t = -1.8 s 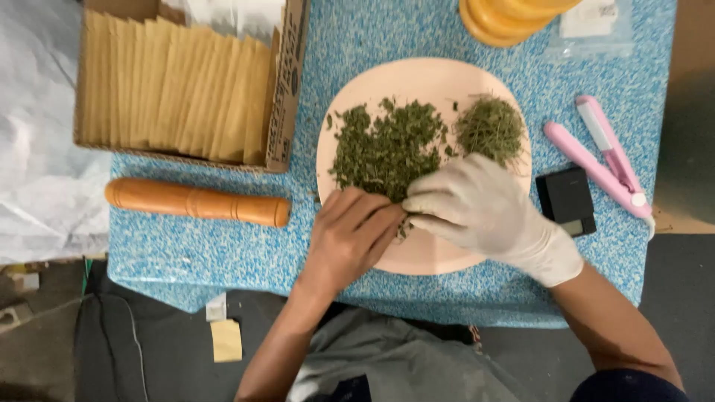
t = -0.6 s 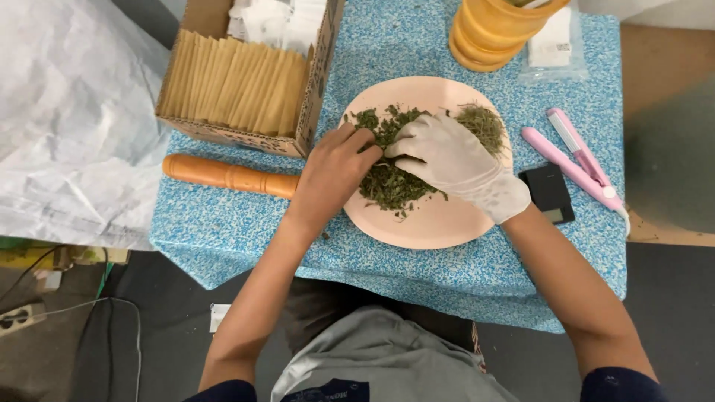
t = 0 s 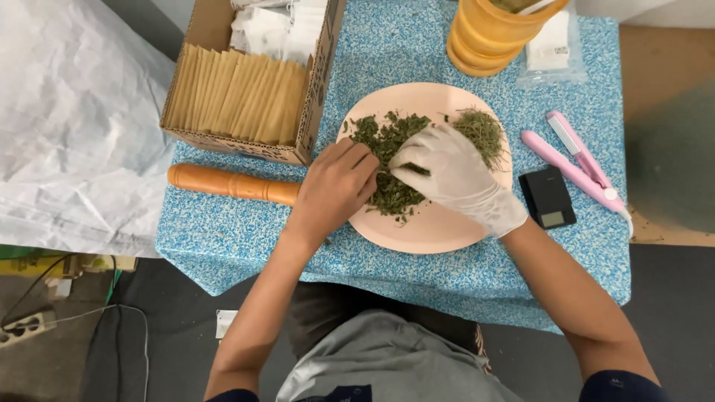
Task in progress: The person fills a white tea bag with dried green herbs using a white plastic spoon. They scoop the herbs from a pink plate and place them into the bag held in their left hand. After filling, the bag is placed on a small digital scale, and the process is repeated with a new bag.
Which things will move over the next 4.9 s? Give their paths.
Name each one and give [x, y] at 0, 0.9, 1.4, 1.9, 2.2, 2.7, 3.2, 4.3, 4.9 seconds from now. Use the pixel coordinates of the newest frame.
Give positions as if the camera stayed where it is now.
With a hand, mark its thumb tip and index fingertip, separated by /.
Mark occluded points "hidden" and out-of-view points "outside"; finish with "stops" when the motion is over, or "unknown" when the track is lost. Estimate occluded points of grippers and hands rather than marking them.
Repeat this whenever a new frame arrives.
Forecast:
white drawstring tea bag: hidden hidden hidden hidden hidden hidden hidden [555, 56] [607, 56]
clear plastic packet of empty tea bags: [550, 47] [550, 47] [552, 39] [584, 42] [579, 46] [591, 54] [575, 56] [558, 60] [561, 67]
left hand: [375, 166]/[372, 172] [395, 170]/[389, 173] [517, 92]/[569, 61] [579, 77]/[582, 64] [558, 70]/[561, 67] [569, 64]/[583, 55] [561, 80]/[589, 56] [534, 67]/[537, 77] [553, 110]/[592, 28]
right hand: [388, 172]/[396, 165] [509, 130]/[513, 117] [563, 70]/[563, 54] [601, 64]/[597, 70] [592, 67]/[599, 63] [570, 80]/[568, 80] [564, 83]/[569, 85] [574, 89]/[570, 85] [638, 48]/[634, 51]

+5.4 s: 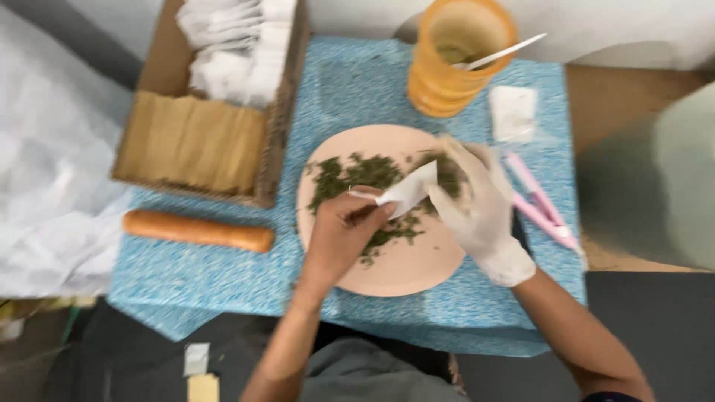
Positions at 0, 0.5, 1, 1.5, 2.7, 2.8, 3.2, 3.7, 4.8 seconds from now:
white drawstring tea bag: [409, 189] [365, 210] [354, 214] [369, 203] [371, 205] [368, 201] [368, 210] [366, 212] [379, 217]
left hand: [397, 211]/[395, 217] [384, 226]/[389, 221] [374, 226]/[375, 225] [378, 230]/[376, 224] [358, 221]/[361, 194] [350, 211]/[338, 172] [350, 217]/[330, 182] [353, 220]/[349, 192] [370, 222]/[379, 219]
right hand: [430, 176]/[447, 141] [387, 218]/[387, 207] [381, 225]/[377, 212] [386, 227]/[372, 212] [389, 220]/[388, 213] [391, 219]/[392, 209] [389, 222]/[391, 210] [385, 219]/[386, 204] [381, 220]/[384, 215]

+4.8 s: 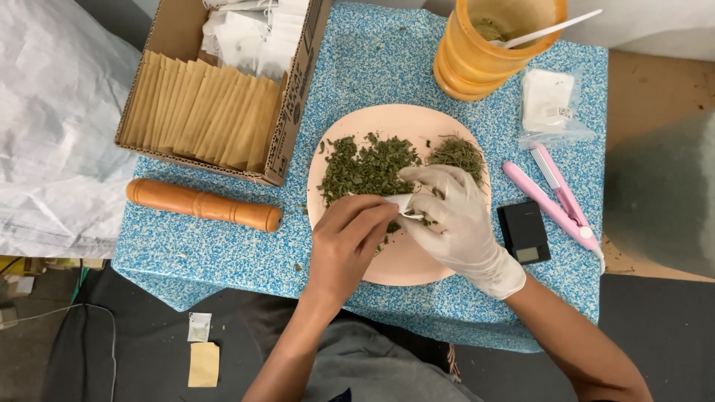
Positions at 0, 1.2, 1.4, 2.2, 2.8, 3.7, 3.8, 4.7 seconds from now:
white drawstring tea bag: [397, 204] [393, 205] [394, 217] [402, 228] [392, 244] [365, 213] [364, 217] [361, 211]
white plastic spoon: [545, 30] [545, 30] [545, 30] [545, 30] [545, 30] [545, 30] [542, 35] [444, 142]
left hand: [387, 209]/[397, 207] [377, 243]/[392, 168] [359, 202]/[390, 190] [395, 237]/[415, 207] [397, 266]/[405, 228] [377, 227]/[376, 194] [375, 230]/[373, 198] [371, 222]/[363, 188]
right hand: [398, 207]/[402, 202] [401, 198]/[422, 156] [411, 194]/[413, 170] [413, 203]/[402, 167] [403, 212]/[398, 177] [554, 43]/[639, 2] [561, 24]/[560, 4] [466, 135]/[469, 125]

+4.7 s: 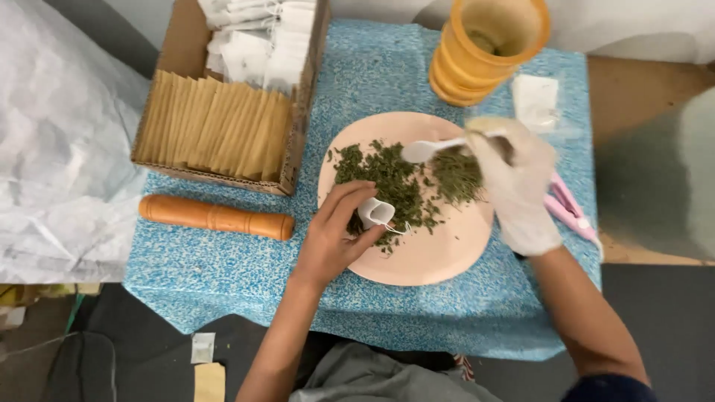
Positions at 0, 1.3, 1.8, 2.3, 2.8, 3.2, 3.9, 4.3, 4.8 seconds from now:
white drawstring tea bag: [375, 212] [376, 178] [372, 175] [374, 177] [373, 177] [374, 181] [389, 186] [393, 188] [385, 177]
white plastic spoon: [449, 143] [454, 148] [448, 153] [450, 150] [462, 151] [455, 162] [463, 186] [457, 195] [472, 196]
left hand: [385, 222]/[377, 190] [384, 196]/[377, 155] [385, 196]/[374, 149] [386, 195]/[380, 150] [389, 198]/[375, 152] [391, 200]/[379, 154] [398, 201]/[395, 162] [401, 201]/[399, 165] [394, 195]/[390, 157]
right hand: [470, 134]/[473, 125] [476, 137]/[477, 128] [466, 141]/[466, 133] [470, 134]/[474, 129] [492, 131]/[489, 132] [484, 146]/[484, 142] [484, 182]/[492, 162] [475, 199]/[488, 178] [510, 206]/[492, 190]

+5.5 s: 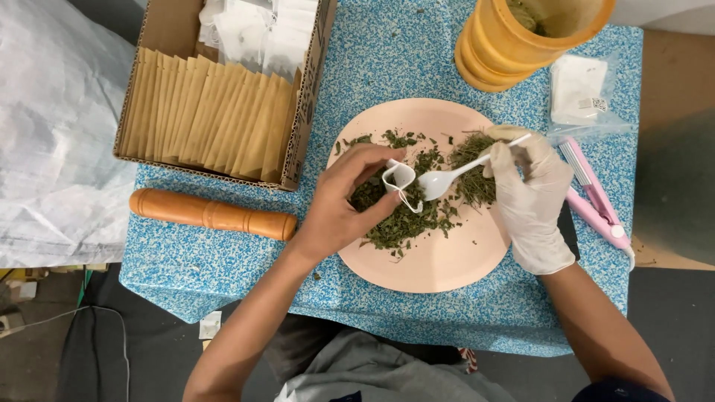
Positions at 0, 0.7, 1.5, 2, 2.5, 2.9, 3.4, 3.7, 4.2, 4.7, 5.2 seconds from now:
white plastic spoon: [471, 164] [474, 158] [500, 168] [485, 200] [474, 207] [495, 143] [483, 142] [464, 156] stops
left hand: [400, 193]/[402, 152] [405, 199]/[409, 155] [412, 209]/[412, 155] [409, 207]/[412, 157] [405, 199]/[407, 153] [395, 185]/[394, 143] stops
right hand: [500, 143]/[496, 135] [508, 133]/[499, 131] [553, 159]/[539, 154] [533, 201]/[522, 208] [507, 231]/[505, 231] [533, 137]/[520, 131] [514, 128]/[508, 119] [489, 141]/[485, 136] [479, 149]/[483, 140] [487, 145]/[487, 139] [489, 144]/[488, 138]

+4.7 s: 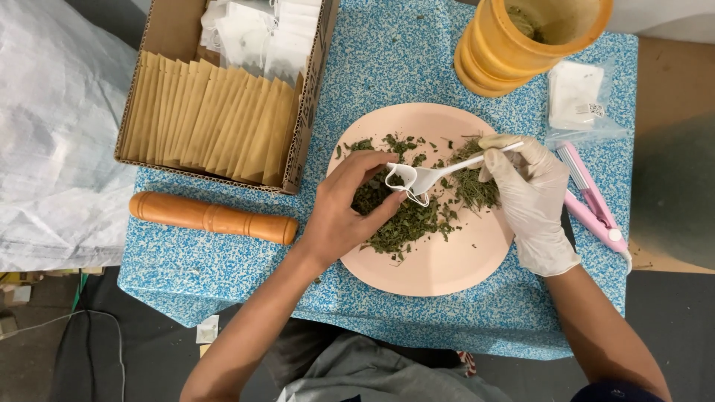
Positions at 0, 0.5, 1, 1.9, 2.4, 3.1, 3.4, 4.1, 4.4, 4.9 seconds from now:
white drawstring tea bag: [400, 178] [396, 176] [400, 181] [403, 183] [402, 187] [401, 188] [400, 187] [402, 182] [385, 168] [377, 160]
white plastic spoon: [463, 164] [463, 165] [481, 160] [497, 166] [490, 189] [477, 213] [479, 214] [488, 214] [490, 158] [455, 158]
left hand: [399, 193]/[393, 157] [399, 193]/[393, 155] [403, 196]/[398, 154] [406, 203]/[405, 156] [412, 205]/[410, 160] [411, 204]/[408, 158] [410, 204]/[407, 159] [406, 203]/[403, 156] [387, 182]/[377, 145] [379, 174]/[364, 135]
right hand: [488, 150]/[487, 144] [489, 149]/[488, 143] [519, 139]/[510, 133] [552, 163]/[540, 155] [534, 196]/[530, 182] [506, 232]/[509, 232] [512, 231]/[511, 236] [530, 266]/[525, 236] [529, 150]/[516, 148] [486, 153]/[484, 143]

